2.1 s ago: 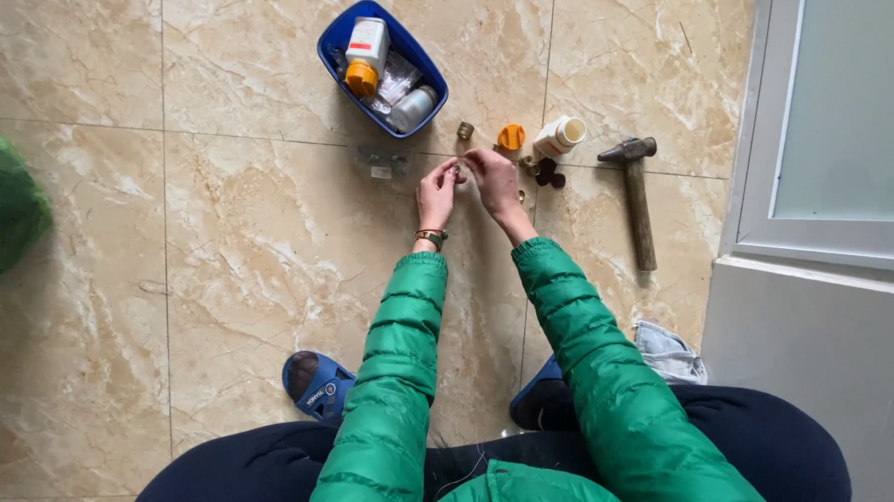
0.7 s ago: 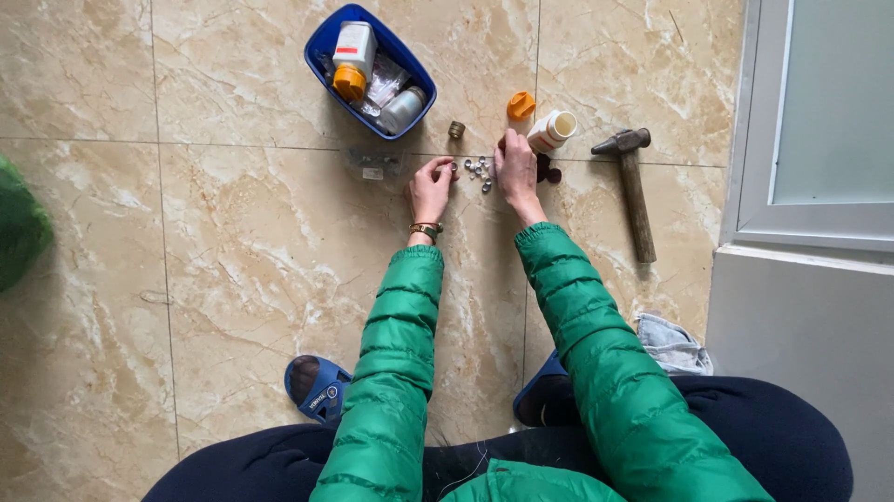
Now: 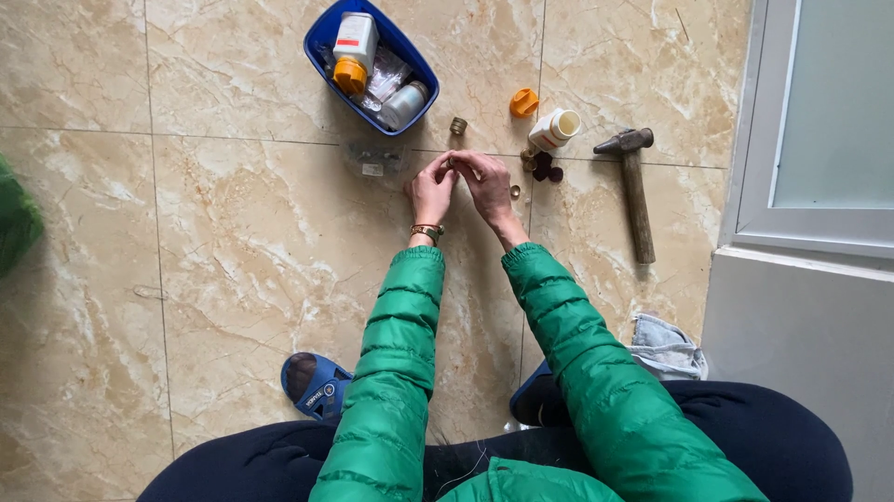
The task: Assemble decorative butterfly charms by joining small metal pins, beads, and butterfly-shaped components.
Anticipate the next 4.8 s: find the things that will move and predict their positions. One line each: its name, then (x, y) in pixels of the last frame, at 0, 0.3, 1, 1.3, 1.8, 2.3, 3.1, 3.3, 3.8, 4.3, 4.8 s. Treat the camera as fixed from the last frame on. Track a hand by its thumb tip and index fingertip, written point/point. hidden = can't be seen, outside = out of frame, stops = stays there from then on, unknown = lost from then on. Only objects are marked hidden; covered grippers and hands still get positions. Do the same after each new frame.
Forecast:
wooden-handled hammer: (634, 188) (634, 188) (634, 188) (637, 190) (650, 159) (478, 170) (475, 169) (478, 172) (598, 216) stops
right hand: (453, 160)/(447, 154) (450, 162)/(446, 157) (451, 162)/(471, 153) (620, 163)/(653, 163) (652, 138)/(651, 139) (471, 183)/(485, 178) (465, 180)/(478, 173) (472, 182)/(483, 179) (586, 223)/(605, 210) (447, 178)/(451, 156) (456, 162)/(462, 156)

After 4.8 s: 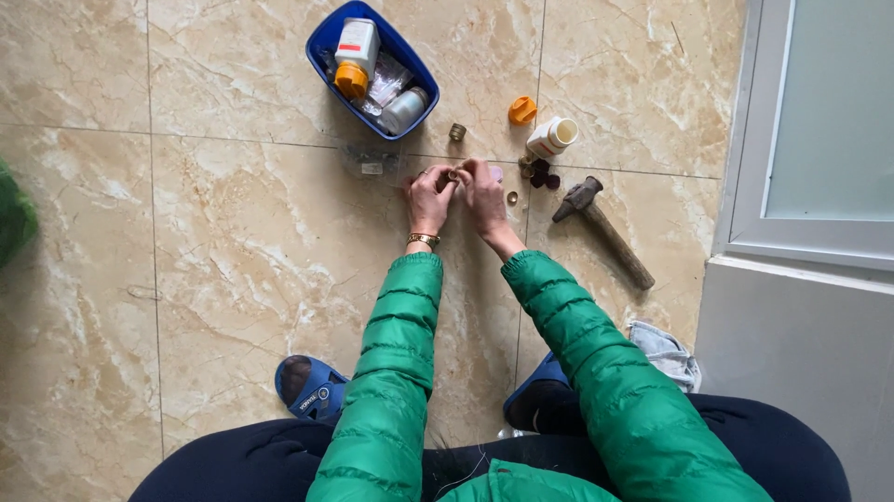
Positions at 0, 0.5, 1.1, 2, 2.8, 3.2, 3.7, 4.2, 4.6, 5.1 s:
dark metal rod: hidden hidden hidden hidden hidden hidden (383, 89) (484, 150) (472, 167) (468, 167)
left hand: (457, 182)/(455, 170) (451, 163)/(453, 169) (445, 165)/(449, 171) (428, 142)/(428, 135) (327, 78)/(322, 70) (325, 78)/(323, 74) (362, 88)/(360, 79) (462, 184)/(462, 153) (461, 186)/(461, 170) (463, 179)/(460, 169)
right hand: (455, 170)/(461, 164) (450, 177)/(447, 162) (449, 175)/(449, 162) (456, 183)/(461, 170) (453, 179)/(456, 166) (453, 176)/(454, 161) (443, 123)/(449, 95) (478, 137)/(478, 141) (467, 157)/(471, 157) (460, 163)/(464, 162)

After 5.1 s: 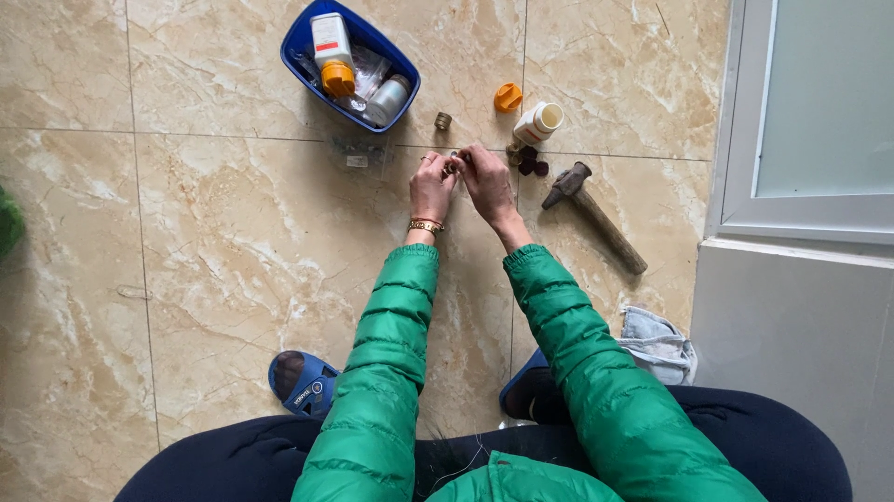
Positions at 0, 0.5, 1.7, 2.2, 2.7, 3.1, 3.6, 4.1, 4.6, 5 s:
dark metal rod: (460, 160) (461, 213) hidden (374, 237) stops
short brass tube mold: (450, 167) (436, 156) (438, 155) (438, 158) (432, 158) (428, 158) (434, 162) (436, 165) stops
left hand: (456, 174)/(453, 164) (437, 152)/(422, 141) (436, 152)/(435, 155) (437, 153)/(435, 157) (436, 158)/(427, 158) (425, 153)/(429, 150) (436, 156)/(435, 155) (445, 164)/(443, 157) (426, 165)/(434, 155) (442, 174)/(443, 154)
right hand: (451, 158)/(456, 156) (449, 195)/(456, 197) (440, 161)/(439, 153) (441, 161)/(441, 161) (451, 164)/(452, 162) (453, 174)/(453, 173) (466, 158)/(471, 148) (479, 166)/(486, 150) (477, 161)/(485, 154) (483, 163)/(496, 153)

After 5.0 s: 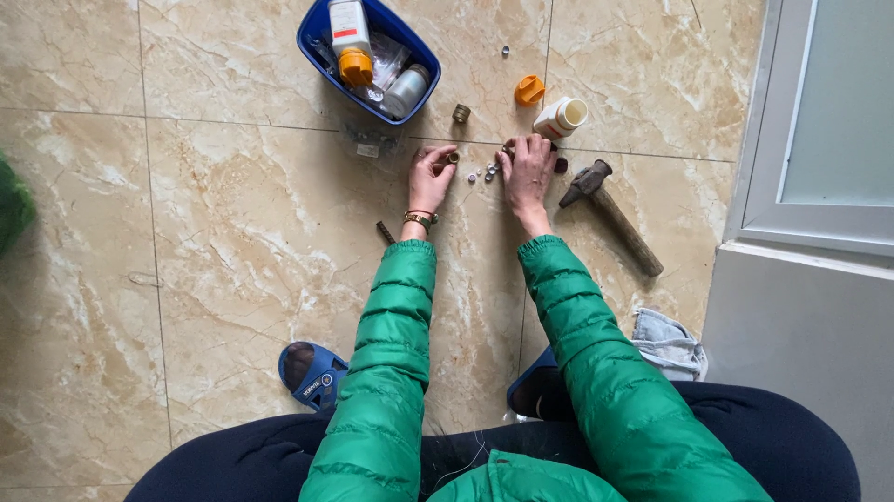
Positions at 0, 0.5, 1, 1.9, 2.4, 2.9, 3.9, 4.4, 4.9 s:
left hand: (454, 165)/(456, 144) (467, 173)/(456, 164) (445, 156)/(453, 142) (454, 154)/(455, 142) (454, 147)/(461, 153) (462, 154)/(457, 143) stops
right hand: (497, 154)/(510, 145) (500, 147)/(510, 142) (456, 155)/(458, 148) (465, 155)/(459, 141) (467, 147)/(462, 139) (536, 136)/(531, 127) (512, 153)/(519, 134) (511, 150)/(517, 141) (515, 153)/(528, 144)

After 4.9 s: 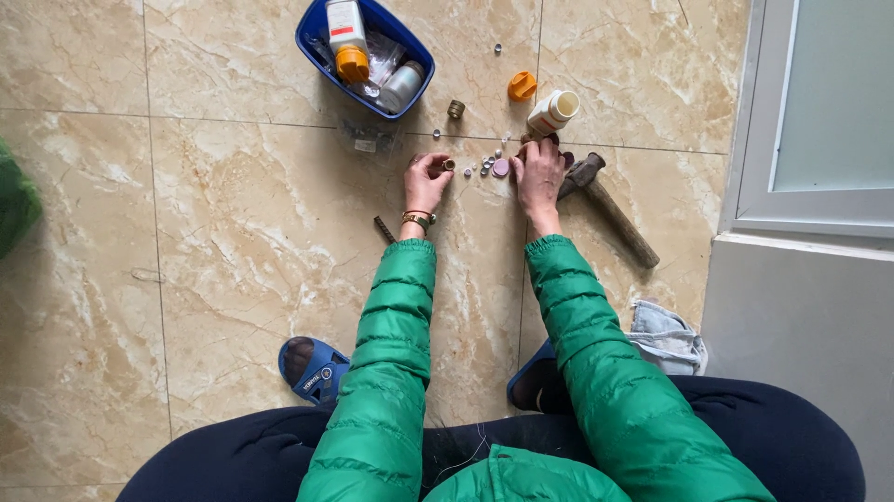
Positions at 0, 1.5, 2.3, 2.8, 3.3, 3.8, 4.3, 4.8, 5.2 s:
short brass tube mold: (448, 165) (455, 162) (449, 179) (446, 190) (446, 188) (448, 182) (448, 171) stops
left hand: (452, 170)/(449, 152) (453, 172)/(453, 154) (447, 171)/(451, 166) (445, 188)/(446, 179) (443, 183)/(450, 177) (434, 177)/(439, 170) (429, 169)/(430, 163) (439, 183)/(439, 176) (439, 180)/(439, 174)
right hand: (511, 160)/(524, 151) (455, 165)/(460, 151) (449, 172)/(453, 162) (450, 182)/(448, 177) (467, 188)/(467, 181) (455, 192)/(460, 188) (487, 158)/(485, 154) (474, 175)/(477, 168) (478, 170)/(480, 170)

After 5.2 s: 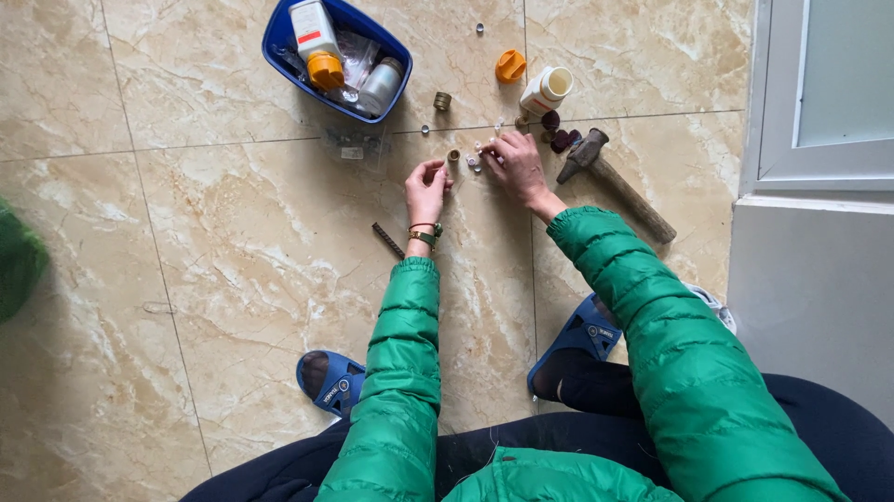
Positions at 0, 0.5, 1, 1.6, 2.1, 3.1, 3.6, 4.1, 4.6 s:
left hand: (444, 167)/(443, 161) (445, 164)/(445, 157) (454, 173)/(454, 167) (445, 114)/(443, 98) (444, 114)/(447, 106) (450, 113)/(451, 102) (461, 121)/(458, 112) (445, 158)/(440, 144) (454, 174)/(448, 160)
right hand: (482, 152)/(485, 152) (483, 148)/(482, 146) (468, 158)/(474, 154) (460, 117)/(464, 114) (463, 117)/(457, 118) (464, 115)/(460, 116) (473, 111)/(464, 121) (471, 123)/(474, 116) (479, 20)/(485, 16)

